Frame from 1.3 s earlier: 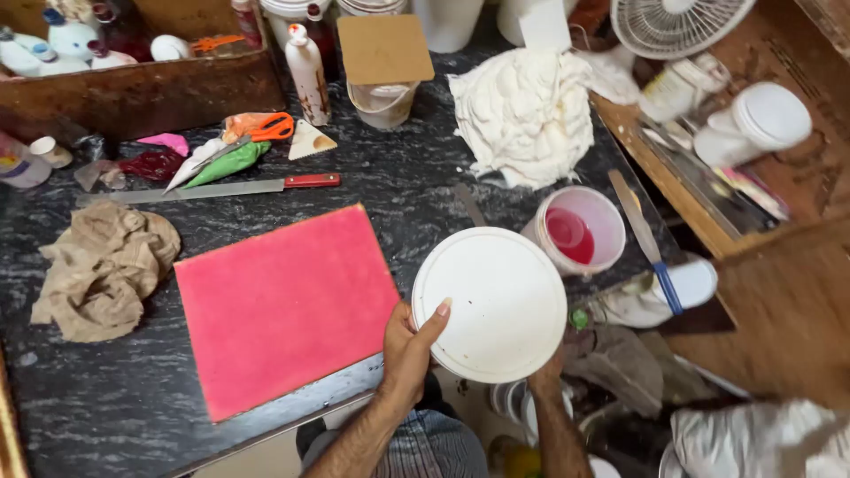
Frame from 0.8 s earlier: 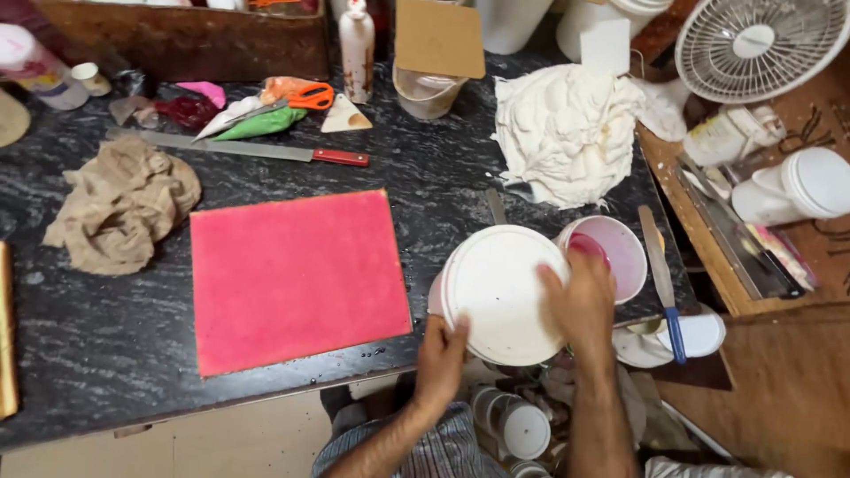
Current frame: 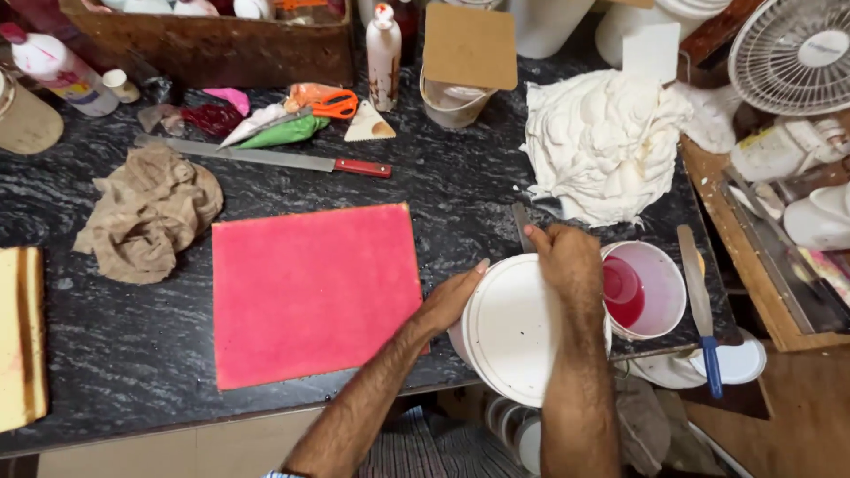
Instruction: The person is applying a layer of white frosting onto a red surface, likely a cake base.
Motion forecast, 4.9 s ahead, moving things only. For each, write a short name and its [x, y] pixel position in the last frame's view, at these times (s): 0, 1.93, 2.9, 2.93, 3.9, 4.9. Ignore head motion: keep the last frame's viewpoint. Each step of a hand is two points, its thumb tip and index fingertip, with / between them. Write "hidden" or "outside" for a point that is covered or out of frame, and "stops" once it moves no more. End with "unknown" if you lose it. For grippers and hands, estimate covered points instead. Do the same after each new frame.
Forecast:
white frosting bucket: [507, 332] [479, 298] [486, 299] [491, 295] [535, 331] [535, 331]
round white bucket lid: [531, 329] hidden [583, 324] [583, 324] outside [458, 60]
left hand: [482, 263]/[490, 277] [500, 247]/[515, 281] [499, 242]/[499, 279] [496, 242]/[498, 277] [384, 347]/[425, 353] [416, 81]/[417, 69]

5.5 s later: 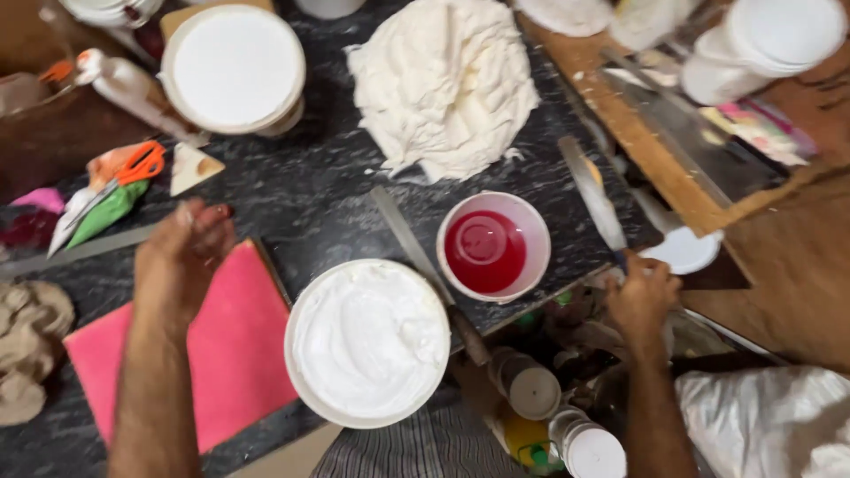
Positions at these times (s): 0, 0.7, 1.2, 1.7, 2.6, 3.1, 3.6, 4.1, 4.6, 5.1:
white frosting bucket: [368, 343] [368, 330] [359, 324] [350, 323] [381, 306] stops
blue-handled palette knife: [596, 210] [599, 195] [573, 218] [585, 213] hidden hidden [262, 412] outside outside outside
crumpled brown cloth: [29, 345] [29, 345] [29, 345] [29, 345] [29, 345] [21, 334] [122, 294] [57, 376] outside outside
left hand: [185, 219]/[200, 211] [270, 374]/[318, 382] [245, 346]/[281, 369] [237, 349]/[281, 361] [210, 381]/[246, 387] outside [38, 339]/[49, 332] outside outside outside
right hand: [607, 279]/[627, 255] [612, 258]/[613, 227] [597, 273]/[594, 245] [601, 272]/[605, 246] unknown

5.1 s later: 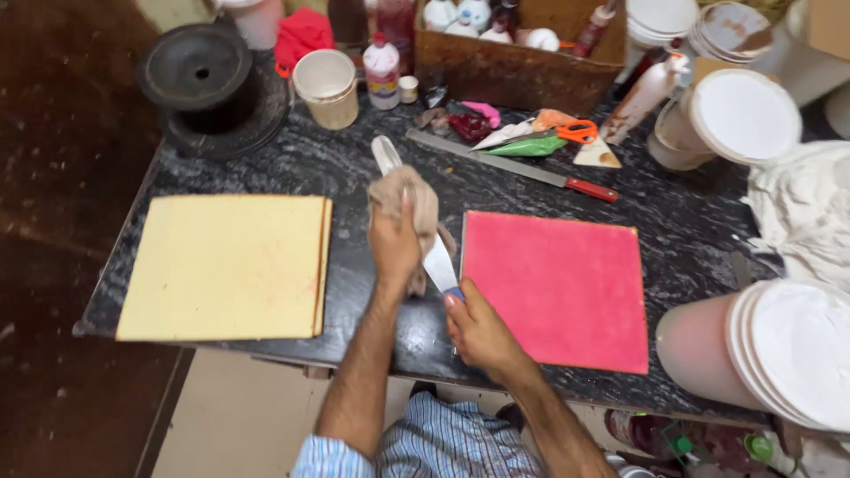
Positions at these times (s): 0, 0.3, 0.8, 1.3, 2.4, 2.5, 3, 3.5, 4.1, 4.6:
blue-handled palette knife: [422, 232] [432, 269] [444, 200] [455, 271] [598, 426] outside [566, 382] [406, 127] [343, 82] [334, 95]
crumpled brown cloth: [406, 206] [366, 141] [462, 241] [416, 178] [407, 159] stops
left hand: [408, 196]/[399, 182] [359, 128]/[364, 144] [467, 247]/[430, 208] [412, 157]/[397, 146] [537, 254]/[526, 243] [557, 241]/[555, 235] [555, 354]/[559, 343] [260, 303]/[271, 295] [323, 102]/[310, 90] [319, 109]/[303, 85]
right hand: [449, 299]/[448, 307] [476, 353]/[474, 360] [466, 282]/[461, 282] [482, 339]/[484, 340] outside outside [648, 467]/[628, 430] [468, 166]/[459, 142] [382, 90]/[386, 71] [375, 119]/[371, 94]

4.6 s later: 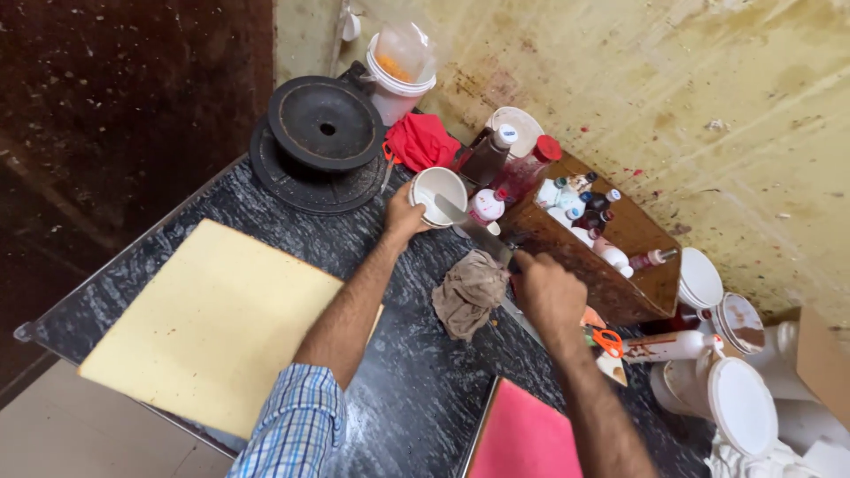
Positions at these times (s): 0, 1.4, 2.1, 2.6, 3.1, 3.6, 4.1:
blue-handled palette knife: [481, 236] outside outside outside outside [523, 476] [447, 389]
crumpled brown cloth: [469, 293] [469, 293] [469, 293] [469, 293] [492, 286] [455, 307] [405, 284]
left hand: [424, 209]/[420, 181] outside outside outside [525, 328]/[511, 278] [460, 294]/[455, 284] [427, 293]/[406, 278]
right hand: [511, 281]/[515, 255] outside outside outside unknown

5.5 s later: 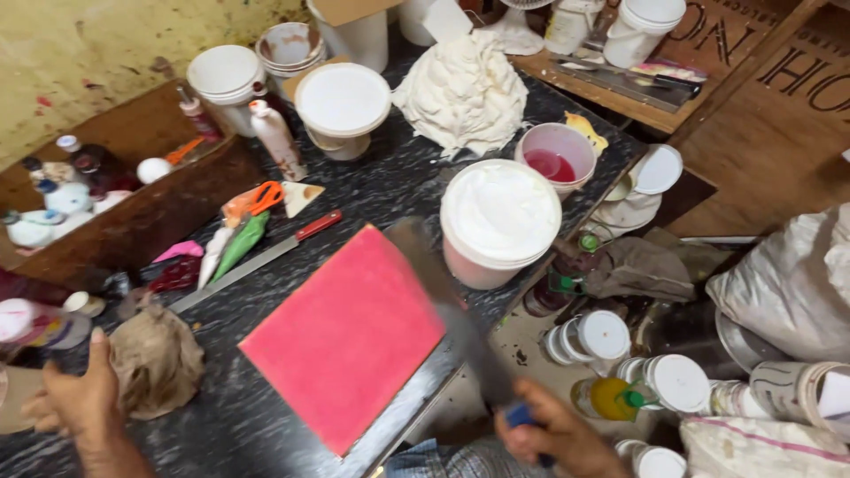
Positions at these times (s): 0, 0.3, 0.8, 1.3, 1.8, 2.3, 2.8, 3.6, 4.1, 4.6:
white frosting bucket: [498, 222] [498, 222] [490, 218] [488, 219] [509, 213] [511, 221] [514, 227] [512, 227] [510, 230] [506, 225]
blue-handled palette knife: [465, 332] [652, 188] [631, 125] [680, 122] [606, 235] [622, 287] [628, 299] [620, 284] [633, 264] [648, 261]
left hand: [100, 338]/[81, 356] [361, 272]/[369, 273] [445, 228]/[456, 241] [447, 212]/[446, 238] [495, 184]/[472, 202] [526, 188]/[490, 210] [531, 197]/[494, 209] [517, 205]/[483, 224] [520, 210]/[484, 224] [505, 205]/[475, 225]
right hand: [517, 430]/[507, 405] [609, 234]/[623, 238] [588, 160]/[605, 160] [676, 123]/[658, 134] [656, 242]/[633, 222] [597, 268]/[583, 244] [594, 271]/[577, 249] [590, 239]/[582, 231] [605, 257]/[585, 247] [616, 266]/[590, 233]

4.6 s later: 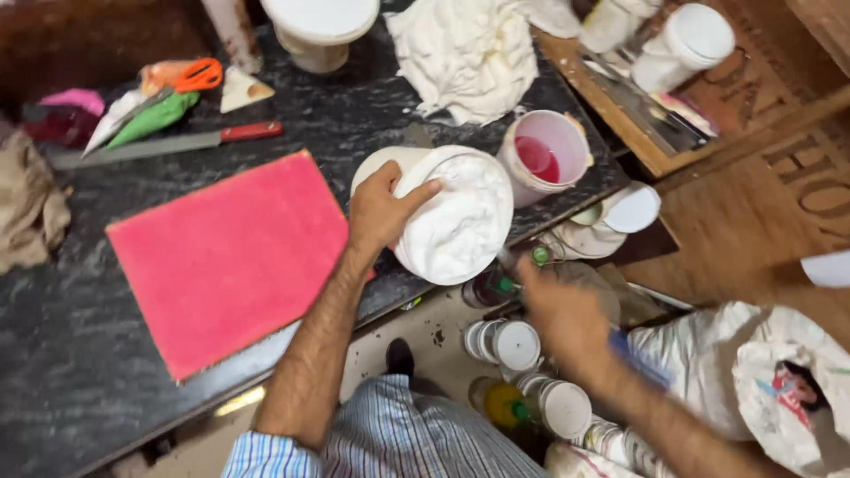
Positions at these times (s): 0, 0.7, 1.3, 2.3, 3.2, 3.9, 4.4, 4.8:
white frosting bucket: [441, 211] [441, 208] [441, 214] [447, 224] [437, 216] [440, 221] [437, 212] [425, 204]
blue-handled palette knife: [564, 305] [549, 271] [584, 290] [562, 268] [545, 271] [518, 340] [529, 322] [479, 317]
left hand: [438, 188]/[401, 198] [445, 199]/[406, 204] [438, 194]/[401, 202] [449, 217]/[409, 216] [427, 212]/[390, 221] [435, 210]/[395, 221] [428, 207]/[388, 222] [402, 190]/[370, 214]
right hand: [532, 298]/[520, 253] [521, 248]/[520, 229] [552, 290]/[534, 248] [530, 282]/[514, 243] [507, 279]/[496, 253] [514, 264]/[512, 252] [507, 298]/[504, 274] [483, 337]/[471, 289]

